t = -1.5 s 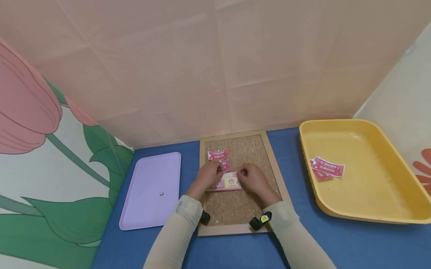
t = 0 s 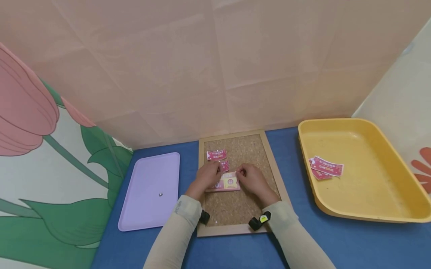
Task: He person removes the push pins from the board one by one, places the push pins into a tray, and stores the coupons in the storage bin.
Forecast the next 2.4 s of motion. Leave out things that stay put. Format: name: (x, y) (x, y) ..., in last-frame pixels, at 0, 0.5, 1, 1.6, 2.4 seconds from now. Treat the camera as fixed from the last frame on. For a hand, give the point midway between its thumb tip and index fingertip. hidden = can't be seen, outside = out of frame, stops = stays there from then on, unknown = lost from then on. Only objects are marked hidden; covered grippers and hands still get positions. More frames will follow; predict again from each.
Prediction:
large pink and yellow 50 coupon: (224, 182) (224, 182) (224, 182) (232, 181) (255, 154)
left hand: (230, 172) (230, 172) (229, 171) (223, 168) (200, 164)
right hand: (245, 173) (245, 173) (246, 173) (254, 170) (285, 149)

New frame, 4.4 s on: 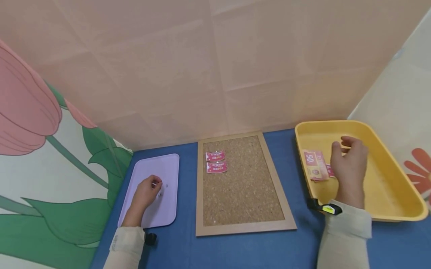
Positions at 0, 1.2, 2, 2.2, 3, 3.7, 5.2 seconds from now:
left hand: (168, 183) (191, 169) (209, 163) (213, 161) (222, 160) stops
right hand: (349, 140) (272, 142) (243, 147) (239, 149) (233, 150) (234, 158) (234, 162)

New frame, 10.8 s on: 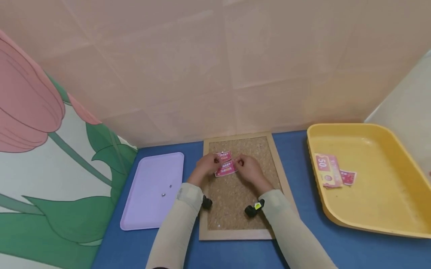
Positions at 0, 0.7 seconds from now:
left hand: (230, 164) (224, 156)

